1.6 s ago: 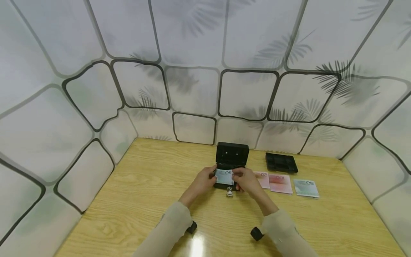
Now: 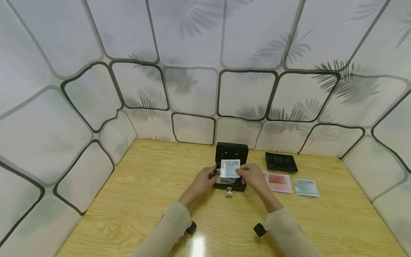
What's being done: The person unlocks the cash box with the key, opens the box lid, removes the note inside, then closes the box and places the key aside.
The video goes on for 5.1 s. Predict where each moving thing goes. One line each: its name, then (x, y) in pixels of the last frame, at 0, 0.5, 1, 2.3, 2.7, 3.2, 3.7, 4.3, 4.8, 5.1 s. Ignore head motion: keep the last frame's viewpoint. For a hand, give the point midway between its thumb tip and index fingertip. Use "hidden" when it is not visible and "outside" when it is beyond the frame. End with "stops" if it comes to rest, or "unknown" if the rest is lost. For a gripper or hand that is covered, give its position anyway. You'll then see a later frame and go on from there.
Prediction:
folded blue-green 50 banknote: (230, 168) (237, 162) (256, 160) (278, 185) (270, 194) (262, 200) stops
right hand: (236, 172) (243, 164) (262, 163) (285, 189) (278, 198) (270, 204) (270, 203) (269, 203) (270, 200) (269, 189)

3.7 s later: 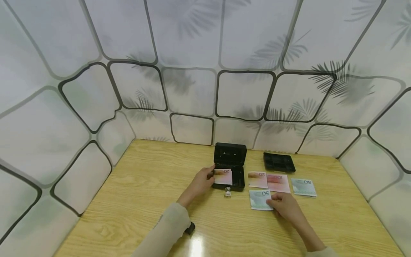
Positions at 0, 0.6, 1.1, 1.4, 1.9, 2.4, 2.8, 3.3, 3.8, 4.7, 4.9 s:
right hand: (268, 203) (267, 203) (269, 199) (267, 188) (251, 176) (238, 173) (233, 173) (229, 174) (225, 174) (228, 176) (229, 176)

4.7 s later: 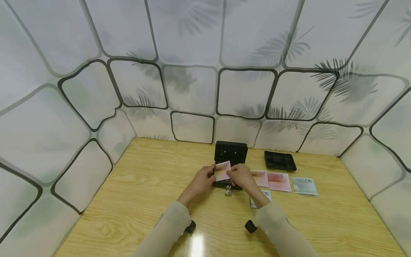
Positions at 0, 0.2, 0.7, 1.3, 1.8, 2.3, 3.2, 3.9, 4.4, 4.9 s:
folded orange-pink 20 banknote: (223, 171) (224, 170) (228, 166) (240, 159) (260, 161) (275, 166) (296, 183) (292, 198) (287, 203) (285, 203)
right hand: (228, 175) (229, 175) (233, 170) (246, 163) (265, 164) (280, 170) (301, 188) (298, 200) (293, 206) (292, 207)

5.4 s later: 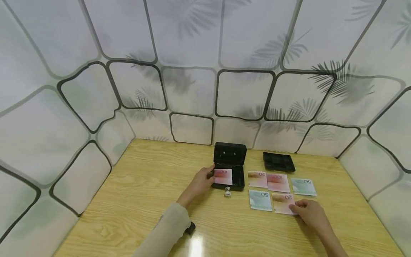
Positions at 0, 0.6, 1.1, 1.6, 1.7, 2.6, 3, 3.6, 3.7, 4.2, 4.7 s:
right hand: (290, 206) (295, 193) (274, 181) (250, 175) (246, 174) (231, 175) (230, 174) (228, 171) (228, 171) (227, 177) (233, 174)

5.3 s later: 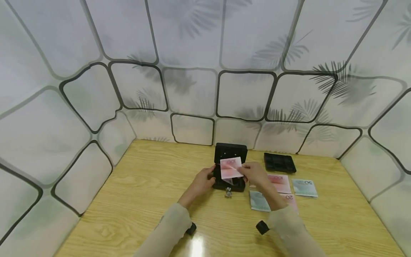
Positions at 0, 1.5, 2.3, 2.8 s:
folded red 100 banknote: (231, 168) (279, 171) (319, 183) (329, 195)
right hand: (239, 171) (288, 176) (326, 188) (336, 198)

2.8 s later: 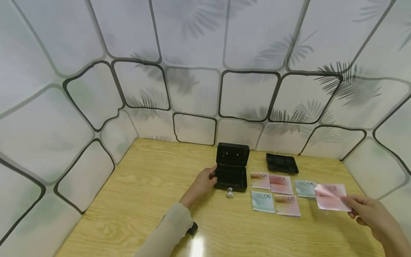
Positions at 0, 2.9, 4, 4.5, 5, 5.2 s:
folded red 100 banknote: (332, 197) (313, 211) stops
right hand: (339, 200) (328, 200) (299, 164) (293, 163) (289, 165) (288, 166)

